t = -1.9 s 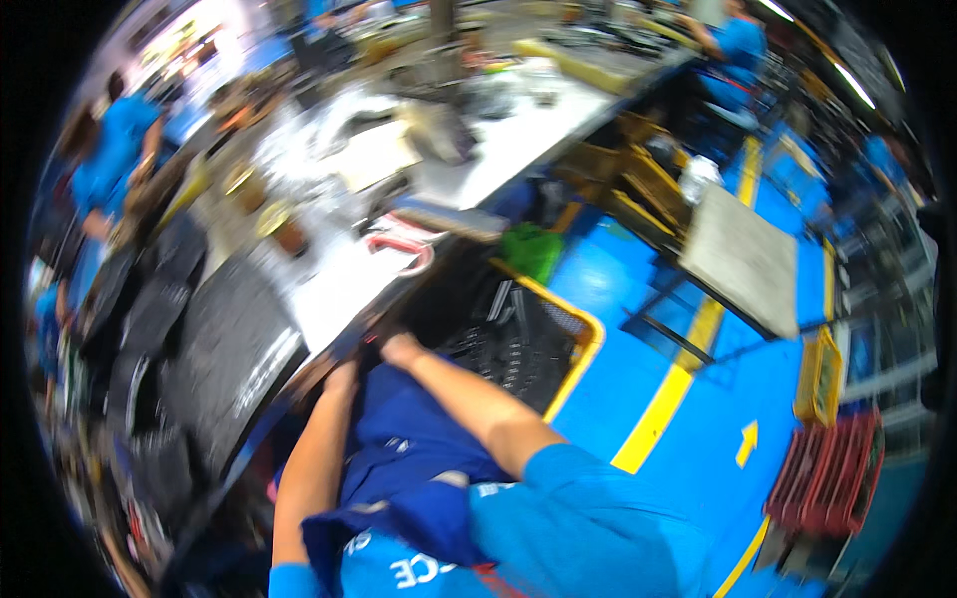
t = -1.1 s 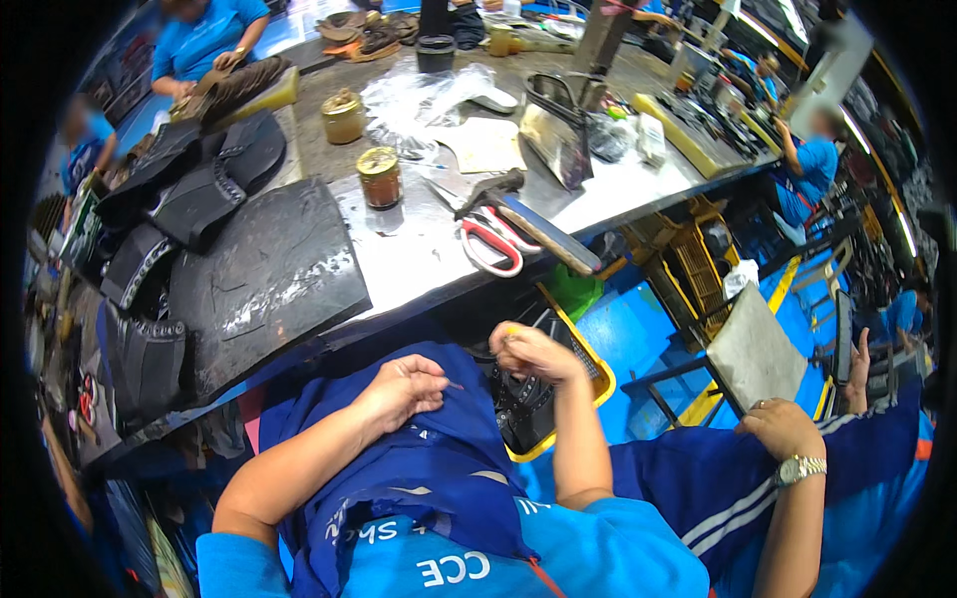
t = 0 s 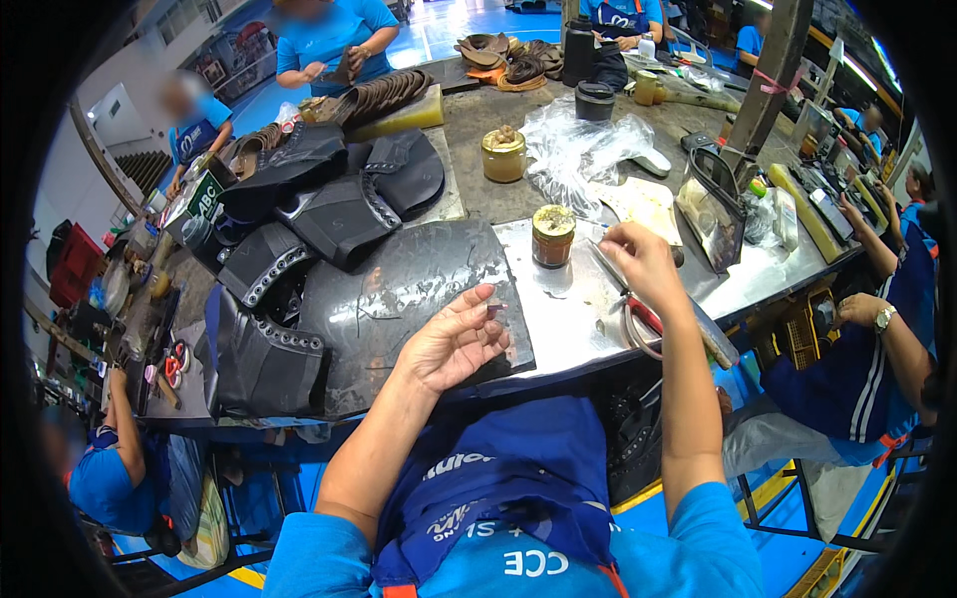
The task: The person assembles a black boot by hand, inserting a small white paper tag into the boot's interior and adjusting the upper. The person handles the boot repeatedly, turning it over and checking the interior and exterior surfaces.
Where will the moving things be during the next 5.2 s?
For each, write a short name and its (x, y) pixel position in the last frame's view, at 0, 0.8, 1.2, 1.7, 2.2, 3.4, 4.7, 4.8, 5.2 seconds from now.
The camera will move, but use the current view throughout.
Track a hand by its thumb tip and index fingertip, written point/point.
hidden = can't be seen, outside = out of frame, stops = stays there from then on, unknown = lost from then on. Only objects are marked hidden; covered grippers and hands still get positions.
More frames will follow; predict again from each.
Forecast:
small dark blade: (495, 306) (543, 408) (528, 356) (409, 275) (399, 289) (359, 269) (356, 228) (360, 229) (345, 224)
black boot upper: hidden hidden hidden hidden hidden (649, 424) (751, 438) (759, 450) (828, 394)
black boot upper: hidden hidden hidden hidden hidden hidden (808, 352) (816, 367) (708, 282)
black boot upper: hidden hidden hidden hidden hidden hidden (842, 359) (848, 373) (768, 314)
left hand: (476, 307)/(487, 288) (524, 392)/(556, 330) (515, 355)/(542, 334) (396, 282)/(410, 265) (385, 294)/(387, 278) (348, 275)/(361, 258) (346, 238)/(361, 227) (346, 237)/(361, 226) (332, 232)/(349, 220)
right hand: (605, 253)/(610, 247) (533, 410)/(533, 381) (529, 367)/(530, 340) (602, 445)/(617, 454) (597, 404)/(624, 428) (633, 434)/(645, 434) (796, 483)/(810, 457) (808, 492)/(828, 461) (899, 453)/(921, 417)

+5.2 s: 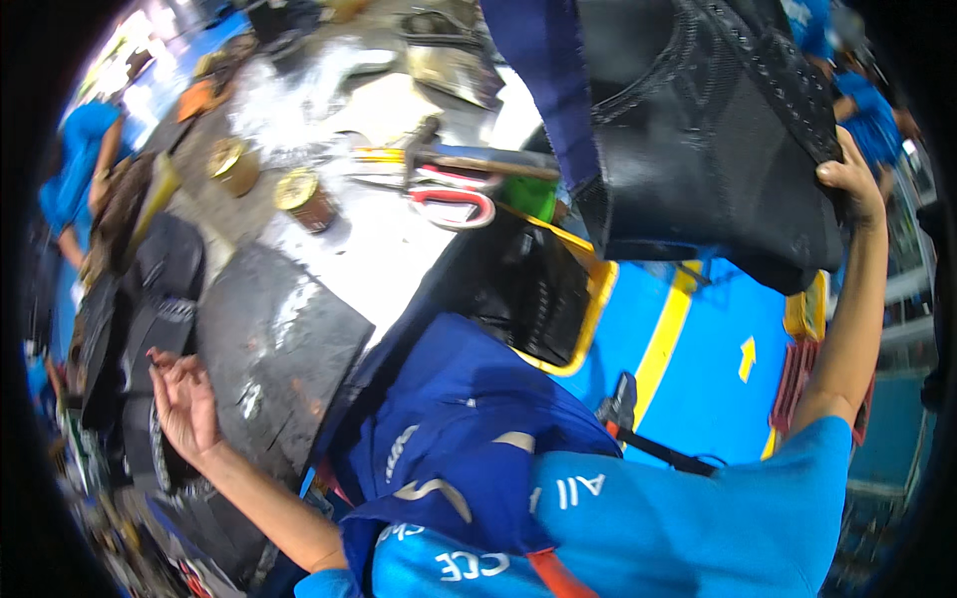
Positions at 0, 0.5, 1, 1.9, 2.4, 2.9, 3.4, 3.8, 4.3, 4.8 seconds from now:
small dark blade: (153, 357) (131, 419) (178, 327) (208, 295) (258, 238) (341, 208) (277, 306) (228, 316) (210, 318) (206, 322)
black boot upper: (688, 142) (151, 172) (150, 276) (150, 276) (204, 273) (196, 380) (202, 410) (225, 388) (213, 388) (205, 392)
black boot upper: (493, 125) (253, 185) (211, 257) stops
black boot upper: (565, 108) (288, 175) (240, 306) stops
left hand: (150, 373)/(152, 351) (131, 444)/(121, 424) (171, 350)/(169, 332) (195, 309)/(209, 304) (138, 274)/(135, 253) (297, 460)/(281, 429) (308, 441)/(267, 423) (199, 374)/(165, 363) (200, 369)/(149, 363) (201, 372)/(144, 364)
right hand: (814, 158)/(814, 117) (210, 90)/(218, 85) (211, 285)/(206, 275) (216, 289)/(210, 288) (264, 243)/(265, 238) (340, 197)/(340, 188) (285, 313)/(283, 308) (234, 308)/(239, 302) (215, 309)/(216, 297) (212, 312)/(216, 302)

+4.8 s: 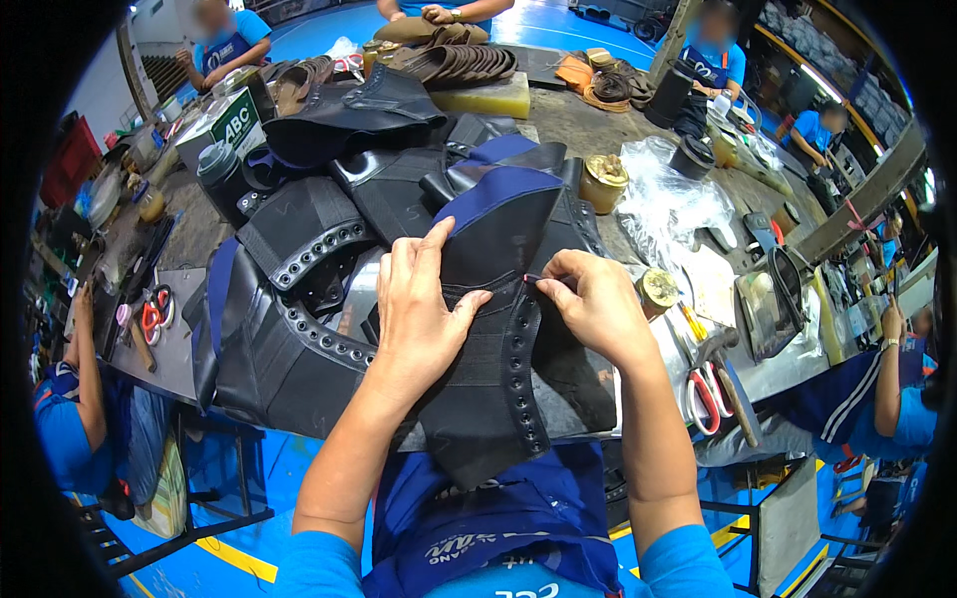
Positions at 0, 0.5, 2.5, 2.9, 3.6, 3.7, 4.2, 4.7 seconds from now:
small dark blade: (529, 278) (528, 278) (539, 282) (535, 281) (625, 286) (642, 284) (743, 350) (569, 352)
black boot upper: (483, 326) (482, 325) hidden (485, 327) (455, 312) (445, 293) (437, 328) (458, 353)
right hand: (549, 284)/(554, 280) (545, 283)/(555, 281) (554, 293)/(554, 280) (550, 290)/(551, 279) (629, 292)/(631, 282) (650, 289)/(652, 280) (764, 351)/(772, 338) (578, 361)/(584, 351)

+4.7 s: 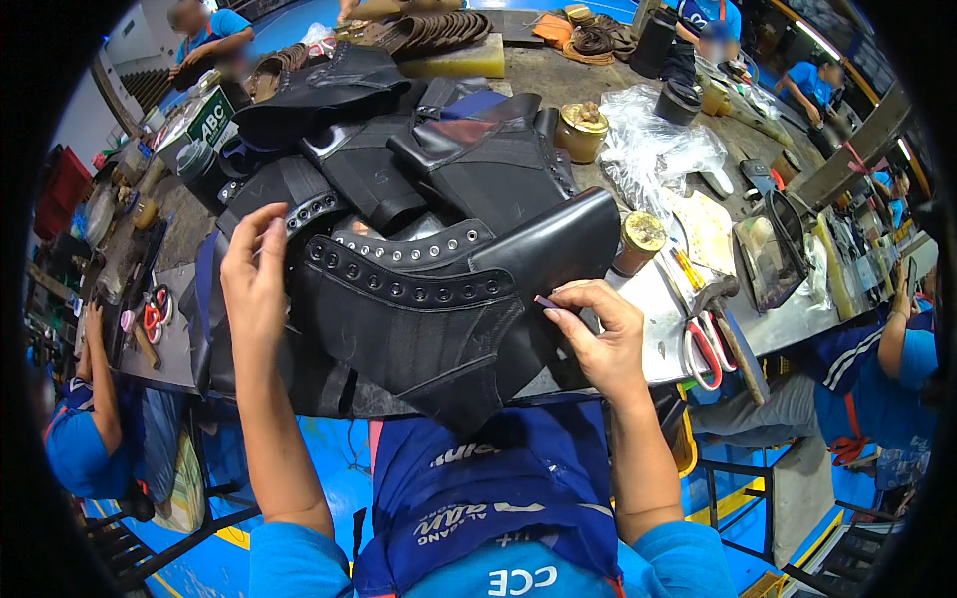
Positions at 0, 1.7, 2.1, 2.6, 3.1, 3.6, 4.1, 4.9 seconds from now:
small dark blade: (544, 302) (617, 311) (685, 318) (661, 321) (756, 327) (576, 291) (563, 289) (548, 294)
black boot upper: (441, 314) (456, 303) (331, 81) (332, 166) stops
black boot upper: (493, 172) (493, 172) (493, 172) (508, 169) (485, 245) (485, 335) stops
left hand: (286, 225)/(286, 213) (470, 325)/(477, 319) (282, 67)/(293, 8) (484, 145)/(435, 125) (444, 103)/(387, 100) (476, 259)/(482, 223) (535, 293)/(536, 273) (530, 270)/(522, 269)
right hand: (555, 312)/(560, 300) (615, 324)/(625, 310) (694, 318)/(698, 303) (662, 328)/(665, 319) (752, 332)/(757, 320) (580, 305)/(583, 292) (571, 300)/(576, 288) (557, 304)/(564, 292)

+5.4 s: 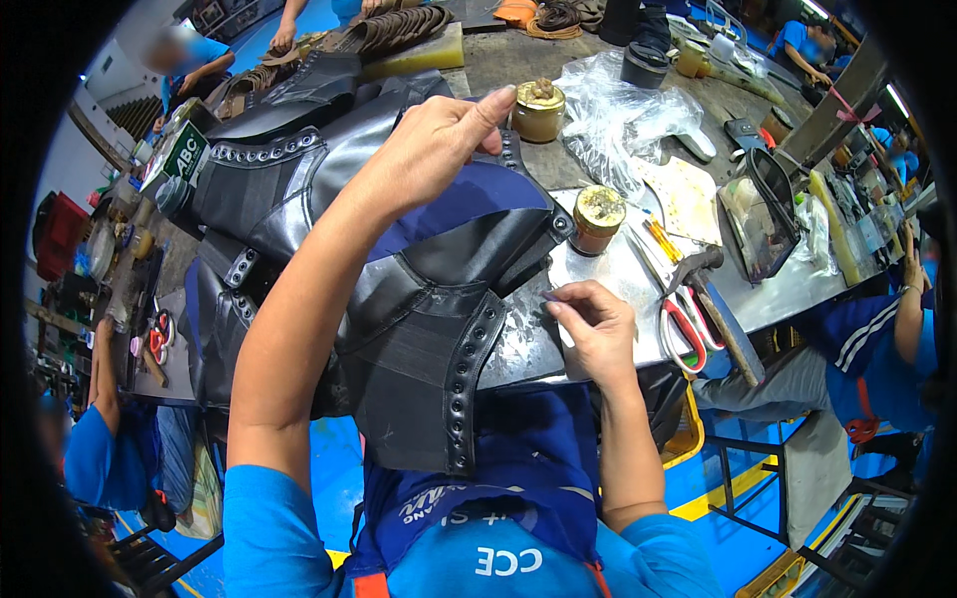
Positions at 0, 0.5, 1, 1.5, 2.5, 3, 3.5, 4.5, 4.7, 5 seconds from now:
small dark blade: (547, 296) (508, 298) (619, 272) (535, 281) (443, 293) (447, 294) (448, 293) (436, 287) (443, 286) (511, 284)
black boot upper: (434, 321) (439, 317) (427, 286) (433, 323) (429, 354) (431, 356) (430, 354) (419, 346) (413, 333) (418, 315)
left hand: (505, 114)/(477, 147) (457, 232)/(456, 203) (428, 157)/(436, 187) (365, 198)/(409, 189) (426, 294)/(420, 281) (436, 289)/(431, 288) (437, 291)/(431, 291) (388, 252)/(389, 246) (384, 266)/(378, 263) (407, 405)/(370, 396)
right hand: (551, 305)/(553, 294) (517, 306)/(520, 291) (622, 279)/(629, 269) (547, 295)/(550, 278) (464, 298)/(463, 286) (464, 298)/(461, 286) (465, 299)/(460, 286) (453, 290)/(450, 278) (454, 293)/(451, 281) (444, 297)/(444, 286)

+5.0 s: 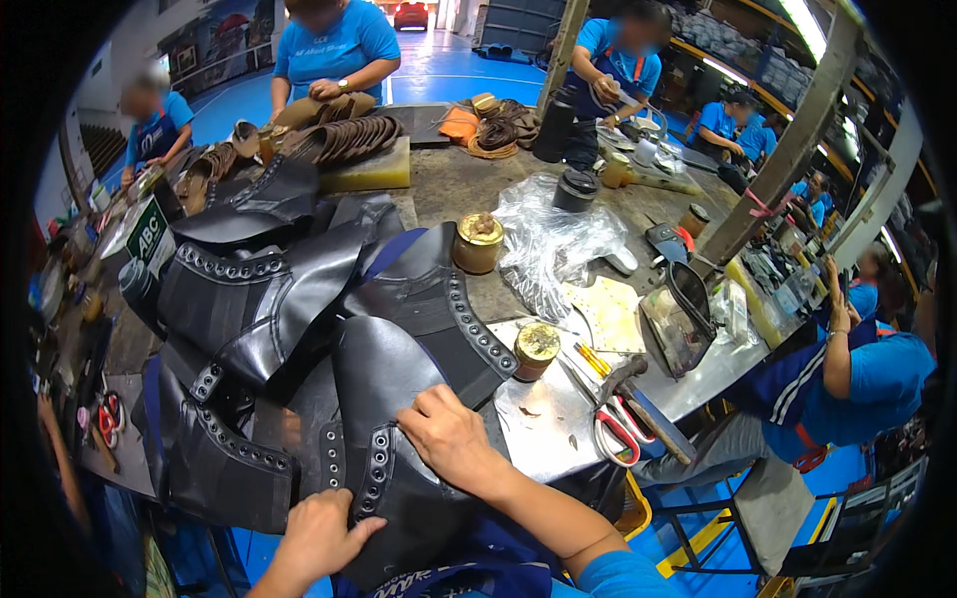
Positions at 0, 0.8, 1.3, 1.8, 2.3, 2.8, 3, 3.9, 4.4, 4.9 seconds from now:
small dark blade: (465, 414) (599, 395) (567, 409) (572, 416) (571, 417) (583, 394) (589, 391) (449, 416) (351, 430) (298, 416)
black boot upper: (381, 441) (271, 225) (261, 255) stops
white paper tags: hidden (579, 147) (579, 147) (568, 126) (543, 121) (476, 191) (366, 266) (150, 397) (171, 413) (211, 435)
left hand: (381, 521)/(343, 513) (192, 265)/(175, 220) (439, 108)/(426, 120) (525, 110)/(517, 130) (505, 132)/(501, 130) (435, 215)/(430, 217) (368, 266)/(366, 265) (214, 353)/(222, 342) (226, 377)/(233, 363) (248, 398)/(249, 389)
right hand: (406, 427)/(406, 417) (603, 399)/(601, 396) (574, 414)/(575, 410) (579, 416)/(579, 413) (575, 420)/(577, 414) (585, 400)/(585, 398) (592, 390)/(591, 389) (455, 418)/(454, 416) (356, 434)/(351, 428) (304, 421)/(307, 418)

